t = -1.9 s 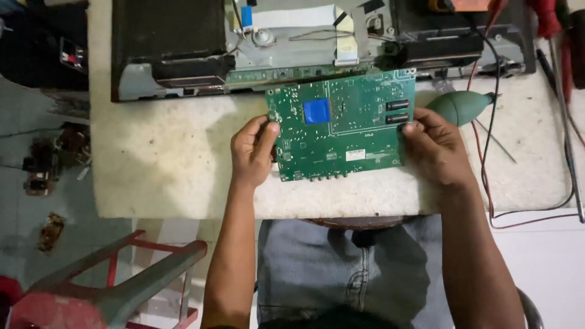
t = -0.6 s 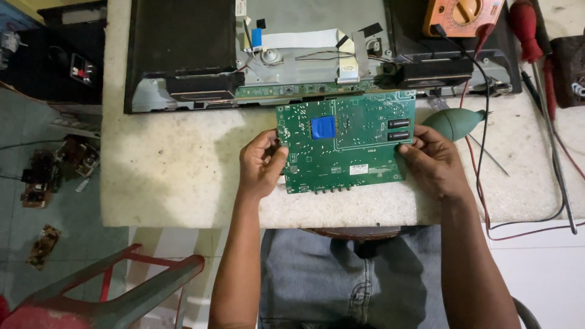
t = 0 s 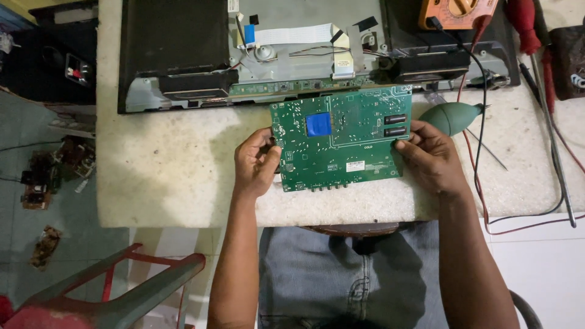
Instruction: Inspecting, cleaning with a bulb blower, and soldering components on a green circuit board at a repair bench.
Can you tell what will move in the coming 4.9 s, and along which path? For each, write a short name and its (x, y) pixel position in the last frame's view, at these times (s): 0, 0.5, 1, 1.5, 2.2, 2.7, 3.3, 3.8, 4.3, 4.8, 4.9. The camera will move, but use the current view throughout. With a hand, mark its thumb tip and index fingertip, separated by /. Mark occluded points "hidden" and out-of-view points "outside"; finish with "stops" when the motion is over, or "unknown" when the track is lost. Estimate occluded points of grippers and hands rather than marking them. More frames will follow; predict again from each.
green circuit board: (340, 140) (340, 139) (331, 143) (335, 144) (327, 144) (329, 143) (329, 145) (329, 145) (333, 143) (332, 137) (333, 134)
green rubber bulb blower: (448, 119) (448, 119) (448, 119) (458, 120) (351, 91) (338, 95) (334, 101) (333, 100) (464, 105) (440, 109) (440, 109)
left hand: (278, 150)/(283, 138) (279, 148)/(284, 139) (284, 148)/(281, 137) (285, 146)/(285, 144) (283, 144)/(283, 139) (284, 145)/(282, 144) (284, 145)/(284, 143) (283, 146)/(284, 139) (282, 147)/(285, 142) (271, 142)/(276, 129) (274, 136)/(277, 124)
right hand: (397, 146)/(398, 122) (397, 146)/(398, 122) (426, 143)/(431, 122) (446, 151)/(459, 97) (333, 104)/(342, 85) (327, 108)/(335, 89) (326, 110)/(330, 96) (326, 110)/(329, 96) (445, 106)/(470, 86) (422, 133)/(444, 107) (415, 144)/(429, 117)

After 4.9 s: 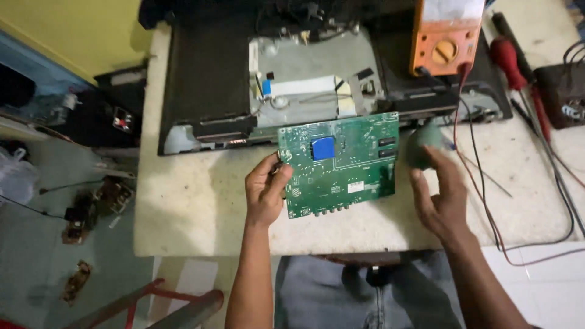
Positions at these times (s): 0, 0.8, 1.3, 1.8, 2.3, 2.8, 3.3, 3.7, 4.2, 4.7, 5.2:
green circuit board: (339, 165) (368, 127) (368, 132) (367, 131) (365, 129) (362, 136) (373, 117) (358, 137) (360, 125) stops
left hand: (289, 168)/(291, 158) (311, 140)/(317, 123) (309, 147)/(315, 129) (310, 148)/(318, 130) (307, 146)/(313, 126) (298, 145)/(305, 124) (336, 168)/(336, 131) (346, 167)/(336, 139) (318, 153)/(322, 144) (313, 154)/(313, 145) (313, 151)/(315, 143)
right hand: (415, 173)/(424, 148) (416, 149)/(413, 130) (407, 158)/(416, 136) (407, 160)/(416, 141) (406, 159)/(415, 134) (426, 144)/(412, 142) (392, 179)/(395, 151) (409, 161)/(394, 138) (390, 166)/(388, 145) stops

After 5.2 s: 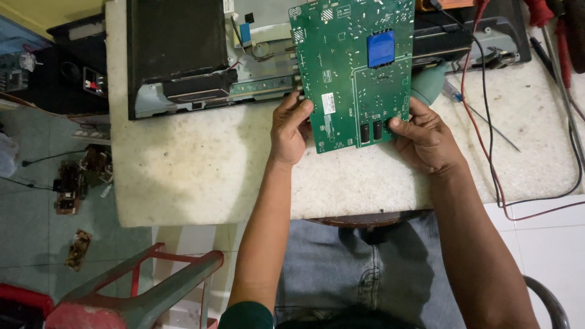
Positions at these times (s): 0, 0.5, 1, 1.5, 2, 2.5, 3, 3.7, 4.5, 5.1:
green circuit board: (355, 73) (348, 76) (349, 76) (349, 77) (339, 49) (342, 64) (350, 72) (353, 71) (347, 69) (341, 67)
left hand: (302, 106)/(304, 97) (308, 104)/(309, 96) (307, 101)/(307, 93) (302, 96)/(306, 84) (273, 61)/(297, 44) (287, 86)/(296, 59) (295, 95)/(297, 68) (295, 88)/(301, 65) (285, 81)/(309, 68) (277, 68)/(309, 53)
right hand: (388, 122)/(388, 95) (390, 125)/(388, 97) (389, 124)/(388, 97) (402, 121)/(389, 97) (421, 95)/(393, 55) (399, 94)/(375, 61) (435, 118)/(415, 86) (428, 130)/(412, 97) (400, 104)/(385, 59) (403, 104)/(386, 57)

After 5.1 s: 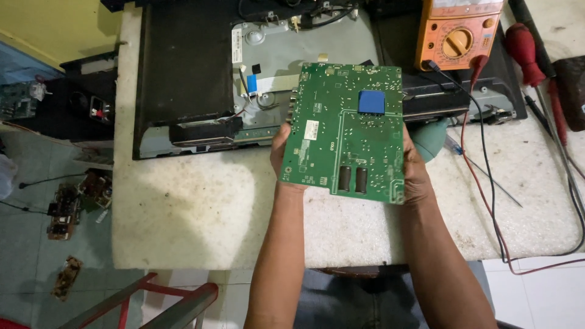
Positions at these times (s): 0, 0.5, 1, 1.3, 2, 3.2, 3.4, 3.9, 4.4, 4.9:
green circuit board: (346, 126) (363, 121) (383, 118) (378, 118) (373, 118) (369, 114) (368, 113) (364, 110) (361, 108) (361, 99)
left hand: (284, 123)/(315, 111) (294, 139)/(314, 120) (306, 131)/(314, 104) (293, 127)/(309, 104) (291, 123)/(310, 105) (289, 123)/(306, 108) (291, 122)/(305, 109) (290, 121)/(304, 106) (289, 121)/(299, 105) (272, 124)/(291, 103)
right hand: (408, 166)/(390, 117) (405, 161)/(399, 129) (398, 161)/(405, 119) (399, 161)/(407, 135) (387, 158)/(394, 131) (383, 160)/(388, 139) (382, 162)/(387, 143) (380, 160)/(384, 142) (378, 167)/(383, 157) (391, 151)/(390, 162)

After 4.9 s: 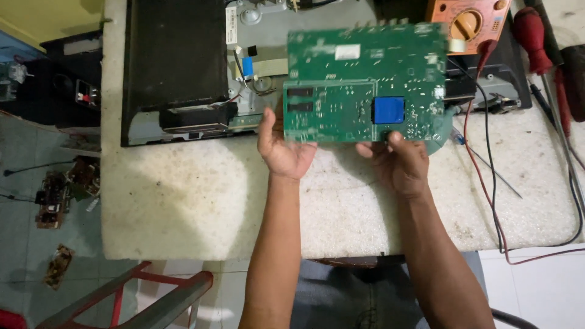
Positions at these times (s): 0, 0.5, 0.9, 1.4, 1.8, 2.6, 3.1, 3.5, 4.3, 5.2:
green circuit board: (365, 84) (348, 84) (348, 95) (349, 96) (349, 97) (347, 100) (344, 99) (341, 98) (328, 153) (340, 205)
left hand: (270, 109)/(290, 87) (288, 114)/(294, 98) (277, 121)/(288, 97) (270, 125)/(284, 98) (270, 125)/(286, 98) (264, 123)/(283, 93) (267, 122)/(278, 94) (267, 117)/(276, 93) (337, 83)/(311, 106) (416, 175)/(404, 141)
right hand: (393, 141)/(392, 152) (411, 136)/(417, 98) (427, 113)/(417, 82) (433, 121)/(416, 103) (436, 118)/(414, 102) (434, 126)/(426, 93) (429, 132)/(421, 98) (421, 135)/(416, 99) (431, 202)/(425, 166) (402, 257)/(394, 224)

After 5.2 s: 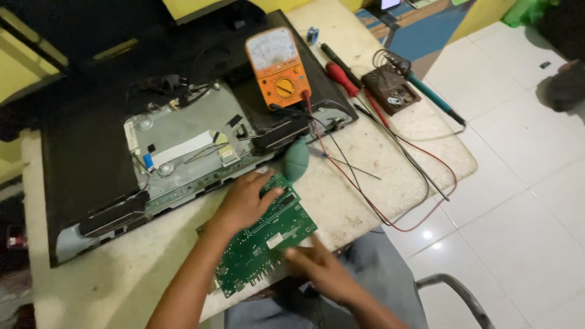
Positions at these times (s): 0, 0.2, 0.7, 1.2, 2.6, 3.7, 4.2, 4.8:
green circuit board: (259, 236) (259, 234) (262, 231) (238, 222) (254, 233) (251, 220) stops
blue and yellow solder spool: (313, 36) (313, 36) hidden hidden hidden (316, 3) (258, 211) (295, 246)
left hand: (279, 189)/(272, 169) (273, 202)/(259, 172) (202, 254)/(185, 236) (198, 211)/(184, 179) (220, 244)/(200, 228) (220, 220)/(211, 211) (234, 251)/(208, 213) (267, 261)/(263, 252)
right hand: (288, 251)/(289, 231) (331, 239)/(328, 229) (292, 224)/(300, 209) (281, 274)/(280, 251) (292, 272)/(293, 241) (310, 4)/(317, 1) (257, 234)/(260, 200) (304, 256)/(297, 222)

